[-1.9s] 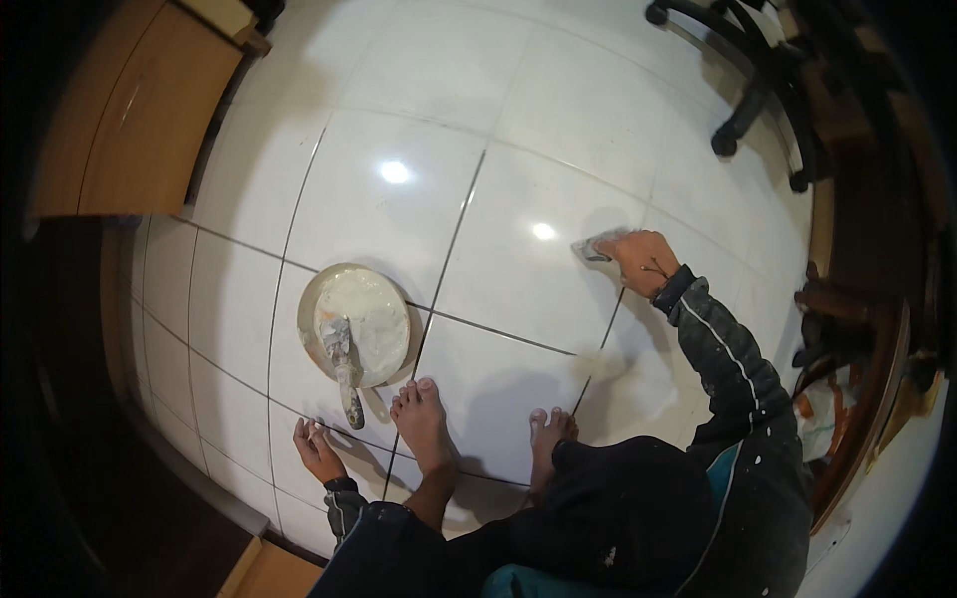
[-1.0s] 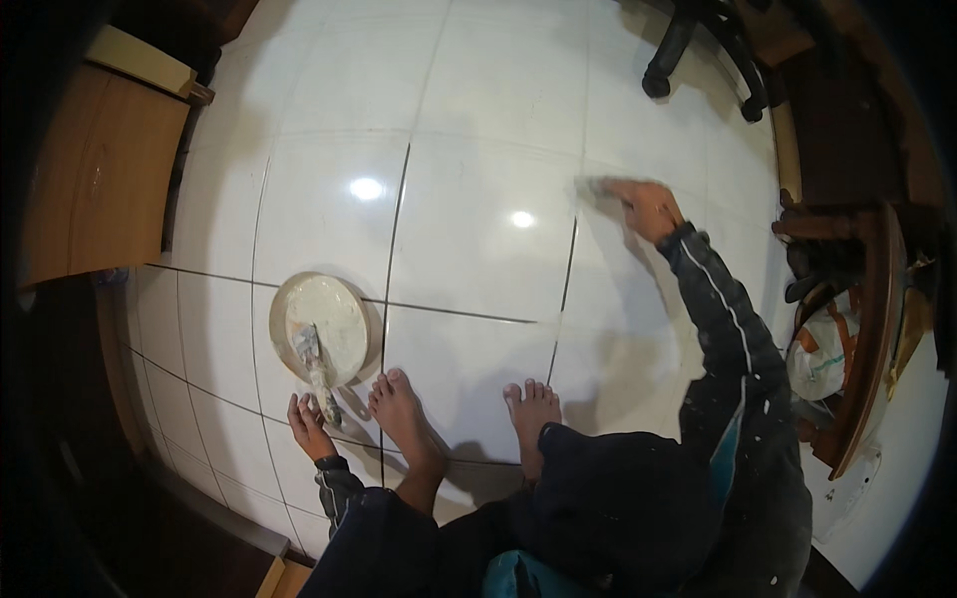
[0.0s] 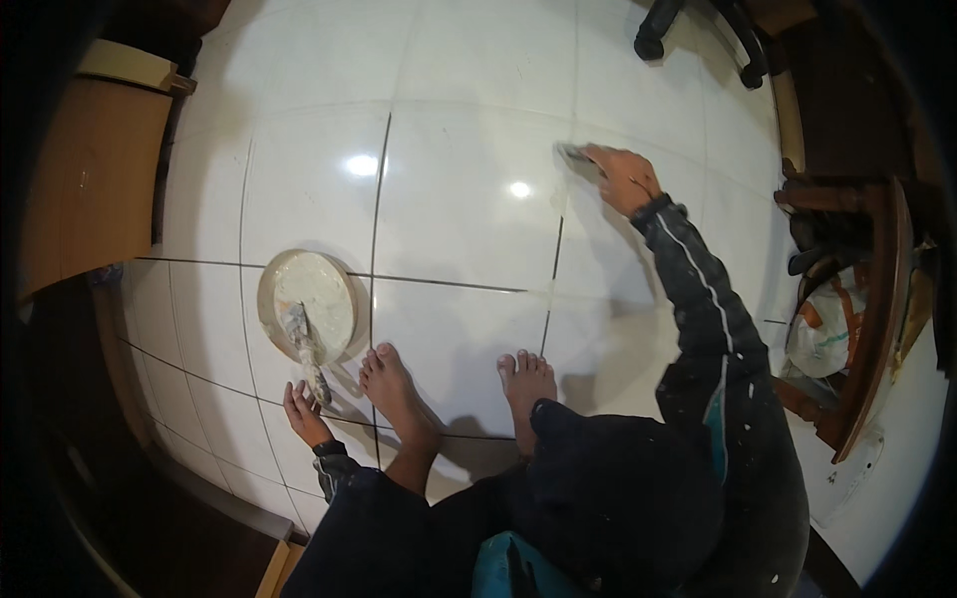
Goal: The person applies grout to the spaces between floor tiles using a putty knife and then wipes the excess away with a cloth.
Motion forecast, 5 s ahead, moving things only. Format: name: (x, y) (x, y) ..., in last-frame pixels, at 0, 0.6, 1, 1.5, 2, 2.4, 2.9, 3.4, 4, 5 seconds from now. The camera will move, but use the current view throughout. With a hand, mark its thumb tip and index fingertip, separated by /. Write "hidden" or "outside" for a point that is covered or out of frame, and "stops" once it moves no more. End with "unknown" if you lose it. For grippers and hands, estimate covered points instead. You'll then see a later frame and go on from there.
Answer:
grout-stained gray wiping pad: (577, 158) (560, 228) (580, 174) (553, 259) (585, 181) (559, 295) (590, 218) (556, 240) (588, 261) (582, 287)
left hand: (403, 360)/(388, 354) (386, 358)/(390, 361) (398, 357)/(387, 357) (355, 363)/(362, 362) (304, 386)/(298, 374) (342, 377)/(337, 368) (386, 353)/(380, 353) (387, 355)/(381, 356) (305, 386)/(301, 376) (277, 351)/(275, 343)
right hand: (604, 172)/(583, 151) (591, 253)/(557, 243) (602, 200)/(579, 169) (582, 276)/(551, 270) (614, 194)/(581, 172) (578, 310)/(540, 299) (621, 231)/(585, 233) (574, 254)/(538, 238) (610, 279)/(587, 286) (600, 287)/(590, 266)

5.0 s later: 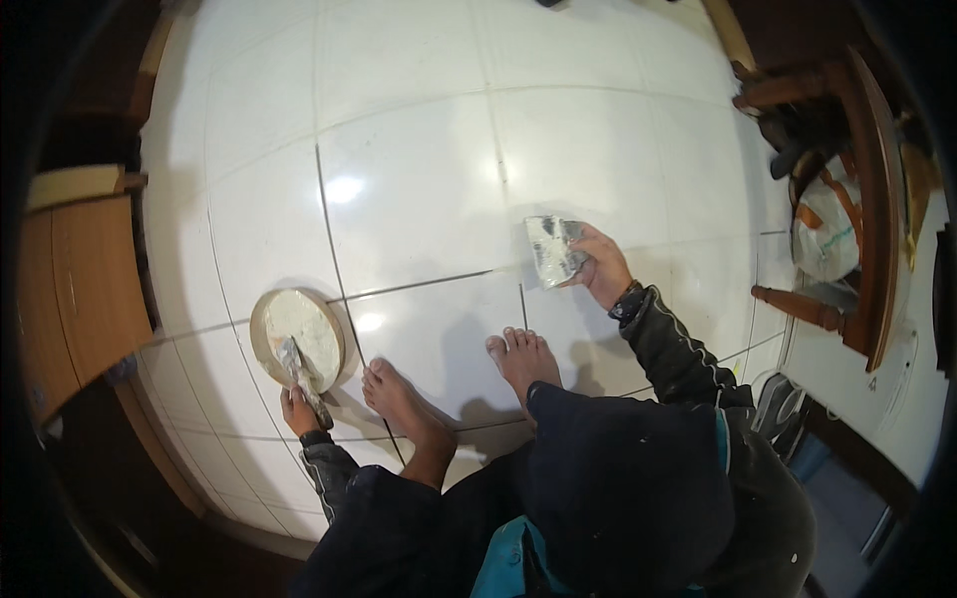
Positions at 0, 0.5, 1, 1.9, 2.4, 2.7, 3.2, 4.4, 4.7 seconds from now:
grout-stained gray wiping pad: (555, 250) (477, 247) (530, 237) (529, 256) (606, 283) (643, 310) (667, 316) (633, 213) (733, 219)
round beige grout pan with putty knife: (296, 339) (333, 254) (398, 183) (424, 190) (427, 187) (427, 187) (421, 173) (428, 246) (575, 241)
left hand: (292, 385)/(289, 378) (296, 305)/(290, 289) (348, 221)/(344, 206) (376, 267)/(366, 242) (370, 224)/(350, 194) (373, 220)/(353, 188) (370, 201)/(364, 181) (353, 308)/(355, 283) (488, 283)/(482, 261)
right hand: (573, 245)/(559, 227) (495, 253)/(485, 222) (550, 250)/(547, 231) (547, 259)/(542, 253) (624, 295)/(620, 287) (657, 322)/(651, 320) (683, 324)/(677, 321) (651, 239)/(636, 211) (745, 245)/(735, 216)

